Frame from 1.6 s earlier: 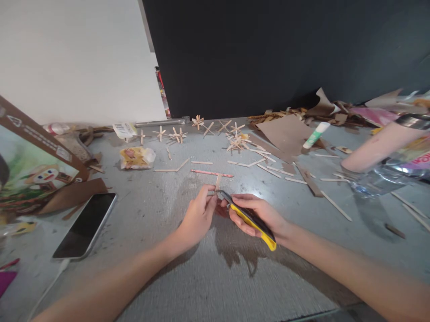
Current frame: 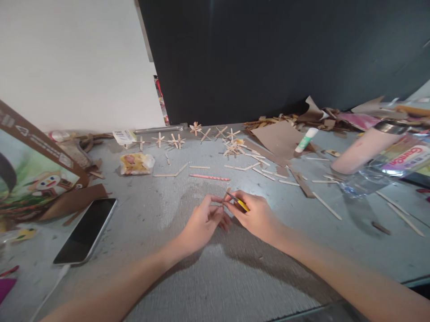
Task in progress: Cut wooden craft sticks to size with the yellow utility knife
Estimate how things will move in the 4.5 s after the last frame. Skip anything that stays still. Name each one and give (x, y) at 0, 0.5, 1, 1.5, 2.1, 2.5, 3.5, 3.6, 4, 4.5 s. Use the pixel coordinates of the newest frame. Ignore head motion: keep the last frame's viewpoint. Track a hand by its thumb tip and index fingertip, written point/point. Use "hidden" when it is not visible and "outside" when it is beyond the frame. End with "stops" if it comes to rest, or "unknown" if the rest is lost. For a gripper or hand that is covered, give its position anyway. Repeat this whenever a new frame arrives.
yellow utility knife: (243, 205) (238, 206) (237, 207) (236, 209) (234, 212) (244, 193) (241, 194) (242, 193) (235, 197) (235, 197)
notched wooden craft stick: (225, 198) (224, 198) (223, 199) (223, 199) (216, 191) (222, 195) (215, 194) (215, 191) (205, 189) (200, 187)
left hand: (227, 208)/(225, 206) (226, 210)/(224, 206) (225, 212)/(224, 207) (225, 212)/(224, 208) (221, 201)/(215, 200) (224, 200)/(219, 205) (215, 193)/(211, 196) (213, 191)/(209, 194) (206, 184)/(203, 190) (206, 185)/(202, 190)
right hand: (226, 203)/(226, 204) (226, 203)/(225, 202) (226, 204)/(224, 203) (227, 206)/(224, 203) (225, 210)/(220, 208) (229, 193)/(230, 190) (228, 191)/(231, 191) (229, 192)/(233, 191) (237, 170)/(237, 168) (238, 170)/(235, 171)

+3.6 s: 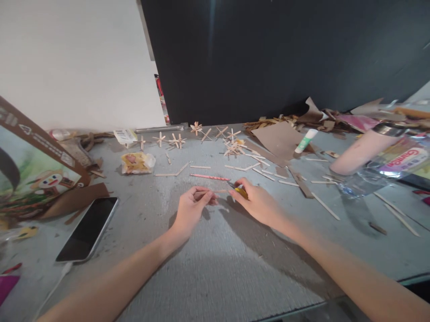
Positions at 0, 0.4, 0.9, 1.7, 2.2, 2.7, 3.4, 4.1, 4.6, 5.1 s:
yellow utility knife: (243, 193) (235, 197) (235, 197) (235, 197) (235, 197) (235, 197) (235, 197) (235, 197) (233, 189) (243, 189)
notched wooden craft stick: (216, 191) (206, 188) (201, 187) (207, 191) (207, 192) (207, 192) (209, 192) (219, 209) (222, 210) (224, 213)
plain wooden craft stick: (235, 167) (235, 167) (232, 166) (213, 191) (212, 192) (212, 191) (212, 190) (234, 179) (236, 179) (239, 179)
left hand: (214, 191)/(210, 194) (207, 184)/(204, 190) (207, 185)/(203, 190) (213, 190)/(208, 194) (212, 190)/(208, 195) (211, 193)/(211, 196) (212, 192)/(211, 195) (209, 200)/(212, 204) (220, 222)/(222, 205) (216, 222)/(230, 212)
right hand: (229, 192)/(233, 190) (237, 170)/(237, 168) (238, 170)/(236, 171) (220, 198)/(218, 199) (217, 201)/(214, 203) (217, 200)/(214, 203) (218, 196)/(215, 199) (241, 178)/(239, 180) (229, 195)/(231, 190) (240, 193)/(234, 191)

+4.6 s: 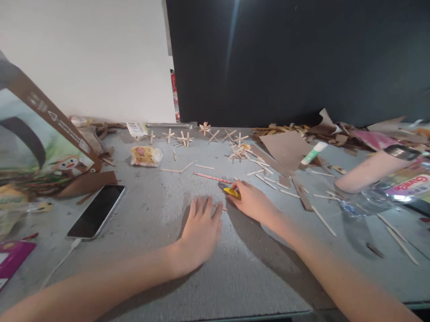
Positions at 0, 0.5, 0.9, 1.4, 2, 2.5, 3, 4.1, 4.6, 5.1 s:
yellow utility knife: (233, 191) (243, 192) (238, 198) (235, 196) (235, 197) (233, 198) (237, 195) (232, 200) stops
left hand: (217, 220)/(221, 205) (213, 221)/(228, 213) (207, 220)/(225, 215) stops
right hand: (229, 196)/(232, 192) (240, 196)/(234, 193) (240, 205)/(235, 202) (238, 203)/(233, 203) (239, 205)/(232, 204) (236, 205)/(231, 208) (237, 202)/(240, 203) (231, 205)/(242, 205) stops

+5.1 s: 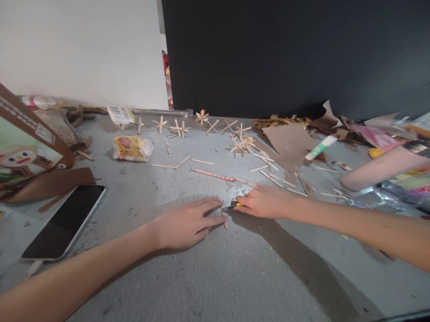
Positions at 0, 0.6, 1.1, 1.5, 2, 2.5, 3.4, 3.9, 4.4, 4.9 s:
yellow utility knife: (239, 205) (238, 204) (239, 205) (239, 205) hidden hidden (243, 204) (239, 207) (239, 206) (230, 214)
notched wooden craft stick: (223, 215) (224, 214) (224, 216) (223, 215) (223, 214) (223, 215) (224, 215) (223, 215) (222, 214) (218, 206)
left hand: (210, 226)/(227, 221) (211, 227)/(228, 221) (210, 227)/(228, 221) (210, 227)/(229, 222) (210, 227)/(228, 222) (210, 227)/(228, 221) (209, 227)/(228, 221) (210, 227)/(226, 220) (209, 227)/(228, 222) (192, 198)/(199, 205)

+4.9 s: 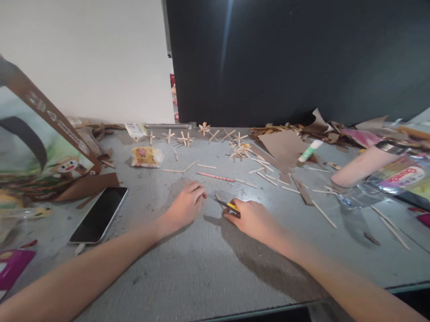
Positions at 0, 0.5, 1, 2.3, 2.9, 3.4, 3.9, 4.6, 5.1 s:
yellow utility knife: (232, 208) (244, 201) (241, 209) (239, 203) (236, 202) (236, 203) (242, 202) stops
notched wooden craft stick: (221, 201) (217, 193) (217, 196) (219, 194) (219, 193) (217, 191) (215, 191) (219, 195) (220, 197)
plain wooden craft stick: (246, 183) (246, 183) (246, 183) (246, 183) (246, 183) (246, 183) (246, 183) (226, 195) (219, 200)
left hand: (199, 195)/(205, 201) (208, 191)/(212, 200) (227, 204)/(224, 207) (216, 206)/(218, 207) (214, 199)/(215, 204) (212, 198)/(213, 202) (215, 197)/(213, 199) (223, 201)/(221, 206) (225, 203)/(224, 208)
right hand: (226, 214)/(232, 215) (226, 203)/(232, 207) (224, 207)/(228, 212) (232, 204)/(229, 201) (235, 204)/(227, 194) (234, 203)/(222, 195) (246, 181)/(248, 181) (234, 198)/(228, 197) (231, 204)/(226, 206)

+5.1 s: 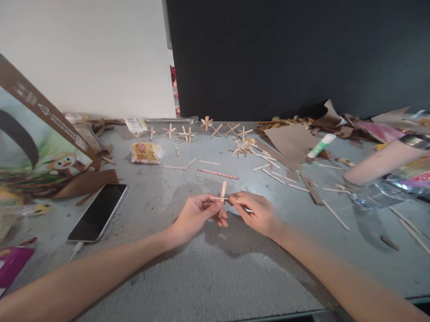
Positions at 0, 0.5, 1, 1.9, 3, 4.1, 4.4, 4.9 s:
yellow utility knife: (245, 203) (245, 203) (245, 203) (245, 203) (245, 200) (266, 186) (270, 184) (270, 184)
notched wooden craft stick: (222, 196) (223, 195) (223, 197) (216, 196) (201, 174) stops
plain wooden craft stick: (222, 199) (222, 199) (223, 200) (245, 181) hidden hidden hidden hidden
plain wooden craft stick: (209, 162) (209, 162) (209, 162) (209, 162) (211, 162) (215, 184) (222, 182) (222, 185)
red and white patterned pencil: (218, 174) (218, 174) (218, 174) (218, 174) (218, 174) (215, 167) (226, 167) (261, 168)
left hand: (227, 203)/(227, 207) (227, 203)/(226, 208) (227, 204)/(226, 207) (212, 202)/(215, 201) (205, 163)/(206, 163) (212, 188)/(218, 193) (216, 185)/(222, 185) (219, 192)/(224, 185)
right hand: (234, 203)/(228, 205) (234, 203)/(226, 204) (233, 204)/(223, 201) (250, 178)/(246, 180) (235, 204)/(237, 193) (226, 165)/(224, 166) (239, 166)/(234, 168) (245, 173)/(240, 184)

